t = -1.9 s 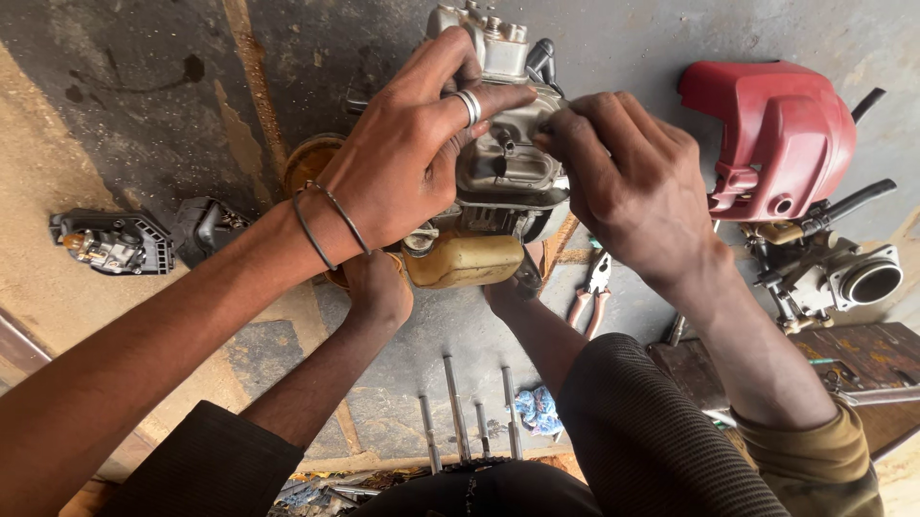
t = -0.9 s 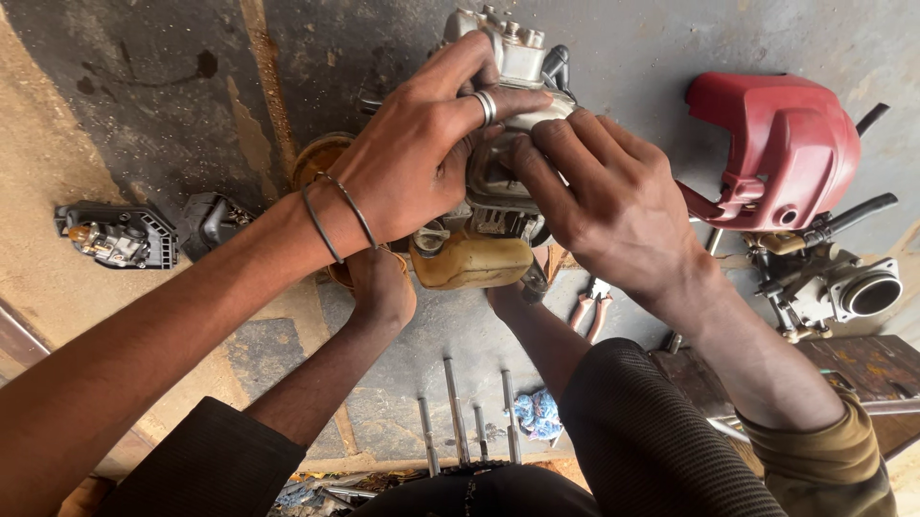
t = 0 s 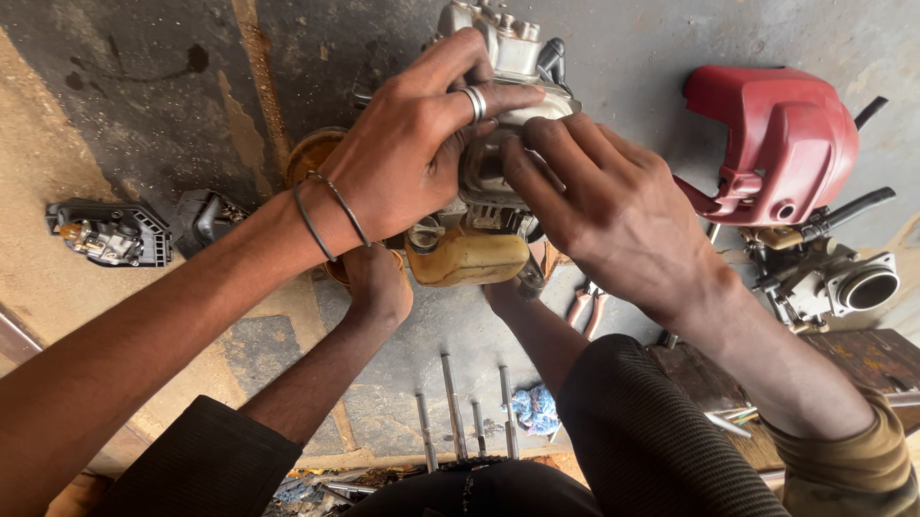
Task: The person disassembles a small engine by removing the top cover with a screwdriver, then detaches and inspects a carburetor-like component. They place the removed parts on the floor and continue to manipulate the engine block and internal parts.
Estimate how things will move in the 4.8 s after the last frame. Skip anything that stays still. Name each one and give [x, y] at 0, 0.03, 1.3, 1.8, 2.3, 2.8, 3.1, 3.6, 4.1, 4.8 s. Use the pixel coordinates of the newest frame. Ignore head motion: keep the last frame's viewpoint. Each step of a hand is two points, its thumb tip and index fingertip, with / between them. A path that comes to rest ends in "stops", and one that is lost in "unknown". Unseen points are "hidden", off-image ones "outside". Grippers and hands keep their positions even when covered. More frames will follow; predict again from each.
small silver engine with yellow fuel tank: [479, 155] [478, 155] [484, 155] [482, 156] [483, 160] [472, 176] [476, 174] [447, 176] [446, 173] [465, 168]
left hand: [472, 128]/[543, 95] [473, 130]/[543, 94] [466, 125]/[544, 95] [464, 127]/[544, 92] [467, 122]/[536, 95] [474, 126]/[538, 96] [260, 186]/[313, 143] [259, 267]/[257, 249] [263, 249]/[257, 237] [374, 294]/[385, 269]
right hand: [544, 182]/[524, 152] [544, 180]/[526, 153] [548, 178]/[526, 148] [513, 156]/[535, 141] [544, 169]/[526, 145] [533, 162]/[535, 139] [516, 149]/[553, 166] [533, 150]/[544, 148] [531, 132]/[559, 166] [616, 256]/[638, 223]

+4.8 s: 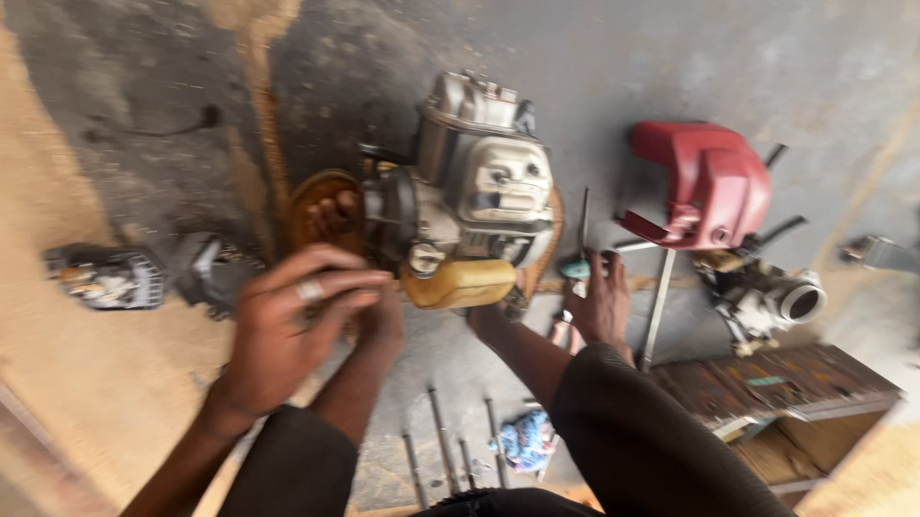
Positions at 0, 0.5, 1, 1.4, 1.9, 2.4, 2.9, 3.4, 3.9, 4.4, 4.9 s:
green-handled screwdriver: [582, 244] [575, 240] [752, 292] [628, 308] [626, 325] [617, 283] [586, 271] [581, 257] [564, 245] [556, 242] [586, 237]
small metal screw: hidden hidden hidden [482, 308] [483, 317] [484, 334] [477, 358] [474, 357] [480, 366] [484, 363] [484, 358]
left hand: [365, 301]/[376, 277] [444, 321]/[449, 296] [461, 318]/[471, 301] [468, 326]/[480, 308] [472, 332]/[481, 313] [472, 340]/[483, 326] [468, 348]/[469, 347] [467, 343]/[479, 320] [468, 358]/[468, 341] [475, 356]/[493, 344] [473, 363]/[492, 346]
right hand: [572, 281]/[589, 252] [556, 276]/[566, 245] [746, 296]/[751, 280] [681, 320]/[682, 285] [663, 332]/[664, 301] [652, 279]/[646, 236] [629, 254]/[603, 239] [615, 242]/[595, 223] [596, 224]/[583, 193] [579, 228]/[571, 201] [619, 217]/[606, 193]

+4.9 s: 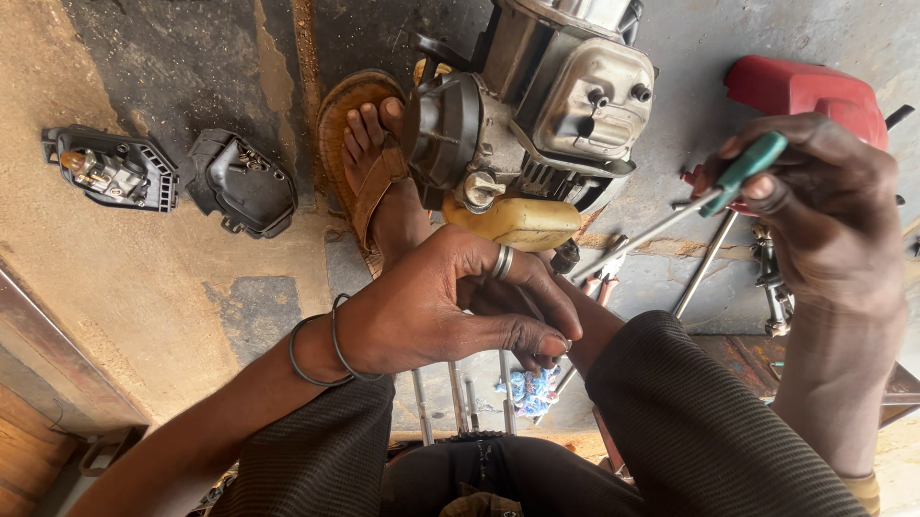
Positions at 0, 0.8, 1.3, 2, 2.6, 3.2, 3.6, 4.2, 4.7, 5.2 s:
green-handled screwdriver: [696, 205] [696, 243] [731, 279] [701, 335] [699, 326] [687, 300] [658, 278] [647, 258] [627, 248] [629, 258]
small metal screw: [563, 346] [553, 329] [535, 301] [519, 289] [520, 275] hidden hidden hidden [570, 188] hidden
left hand: [552, 352]/[574, 331] [534, 340]/[547, 315] [521, 307]/[531, 290] [509, 292]/[517, 275] [515, 275]/[521, 258] [580, 232]/[594, 210] [583, 217]/[559, 206] [578, 171]/[612, 162] [553, 150]/[590, 133] [591, 209]/[592, 208]
right hand: [751, 185]/[740, 151] [759, 215]/[750, 177] [801, 274]/[817, 251] [761, 397]/[768, 390] [740, 356]/[783, 322] [713, 322]/[733, 308] [678, 293]/[684, 288] [672, 283]/[676, 278] [665, 283]/[655, 276] [607, 316]/[632, 237]

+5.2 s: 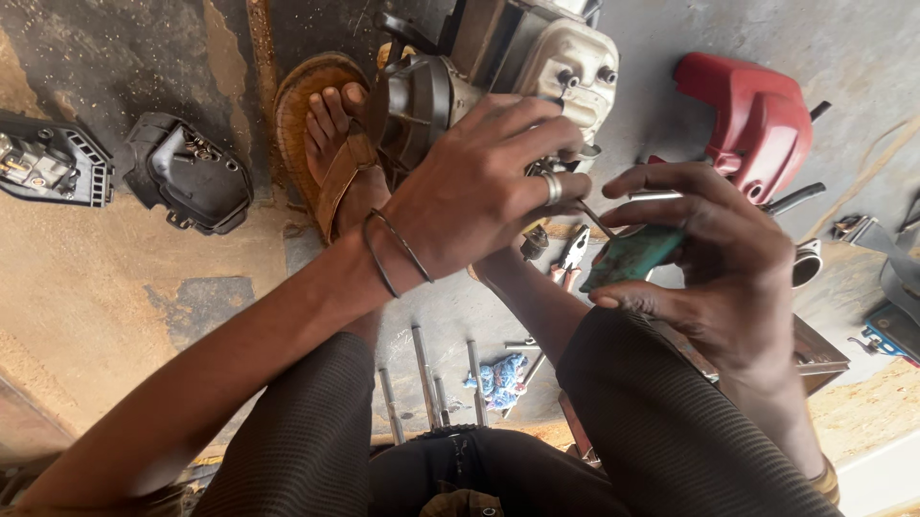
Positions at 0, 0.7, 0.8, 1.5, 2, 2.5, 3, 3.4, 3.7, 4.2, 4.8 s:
small silver engine with yellow fuel tank: [500, 95] [528, 68] [522, 56] [520, 42] [520, 46] [526, 50] [529, 56] [530, 49] [526, 46] [531, 50] [536, 31]
green-handled screwdriver: [609, 236] [710, 244] [699, 232] [634, 162] [625, 149] [616, 136] [577, 157] [601, 168] [629, 181] [569, 146] [620, 159]
left hand: [565, 193]/[566, 193] [515, 169]/[530, 150] [510, 153]/[521, 140] [512, 136]/[518, 102] [508, 128]/[509, 103] [514, 126]/[509, 107] [516, 129]/[534, 108] [525, 128]/[524, 110] [517, 122]/[520, 106] [524, 128]/[541, 105] [521, 120]/[521, 93]
right hand: [592, 293]/[610, 215] [696, 295]/[730, 227] [693, 295]/[725, 236] [627, 232]/[650, 222] [600, 205]/[616, 190] [593, 209]/[610, 202] [616, 201]/[611, 175] [630, 229]/[640, 201] [608, 233]/[607, 202] [585, 213]/[597, 201] [619, 205]/[622, 180]

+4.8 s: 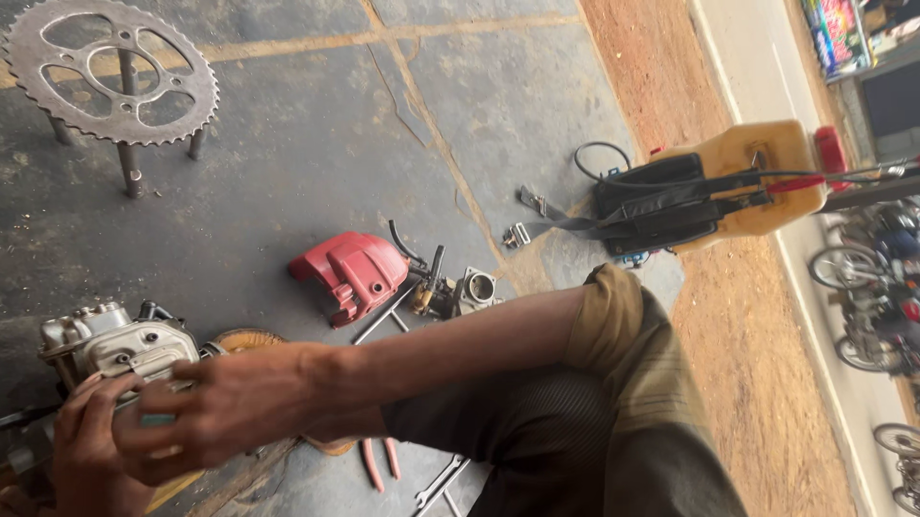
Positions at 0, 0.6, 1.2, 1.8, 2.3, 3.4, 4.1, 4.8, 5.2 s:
small silver engine with yellow fuel tank: [109, 385] [76, 412] [32, 442] [25, 447] [26, 454] [27, 455] [48, 435] [34, 442] [26, 445]
green-handled screwdriver: [152, 419] [99, 452] [120, 450] [104, 465] [94, 476] [164, 419] [129, 452] [132, 455] [146, 427]
left hand: [164, 426]/[147, 414] [136, 427]/[142, 410] [125, 431]/[123, 427] [131, 447]/[123, 445] [126, 447]/[126, 446] [137, 444]/[125, 448] [178, 511]/[115, 473] [169, 511]/[96, 469] [110, 499]/[124, 484]
right hand: [185, 435]/[170, 424] [185, 478]/[171, 466] [176, 443]/[188, 430] [154, 443]/[115, 443] [154, 444]/[106, 473] [230, 378]/[186, 443] [164, 406]/[109, 464] [193, 407]/[104, 471] [222, 427]/[182, 471]

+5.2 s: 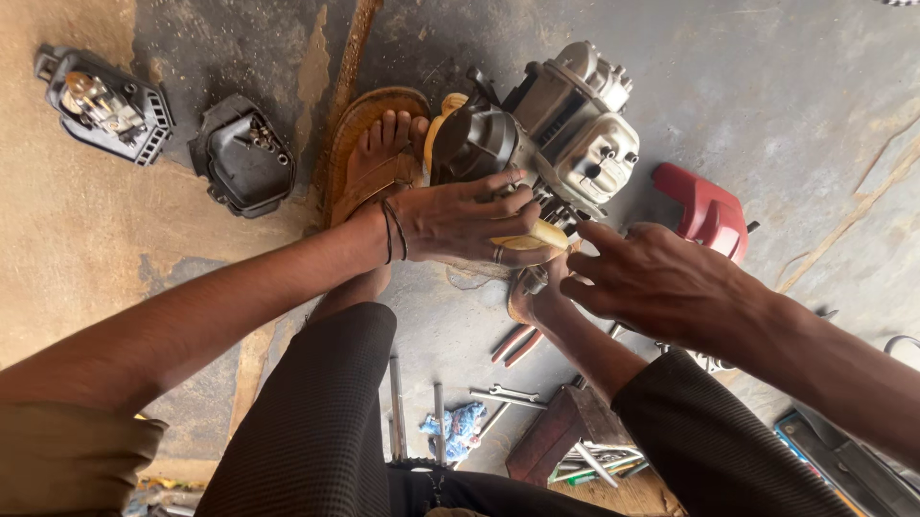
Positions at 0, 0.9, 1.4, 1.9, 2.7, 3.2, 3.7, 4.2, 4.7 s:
green-handled screwdriver: [586, 227] [598, 251] [586, 244] [592, 242] [588, 241] [677, 298] [691, 217] [692, 202] [697, 210]
left hand: [500, 227]/[556, 253] [514, 247]/[556, 255] [503, 238]/[553, 262] [565, 258]/[571, 180] [558, 277]/[608, 163] [571, 284]/[614, 150] [596, 229]/[638, 150] [596, 233]/[639, 146] [592, 238]/[636, 151]
right hand: [623, 293]/[567, 281] [557, 272]/[582, 289] [576, 301]/[556, 270] [618, 273]/[611, 240] [635, 276]/[600, 240] [664, 264]/[654, 242] [695, 234]/[703, 226] [697, 222]/[710, 211] [704, 209]/[698, 175]

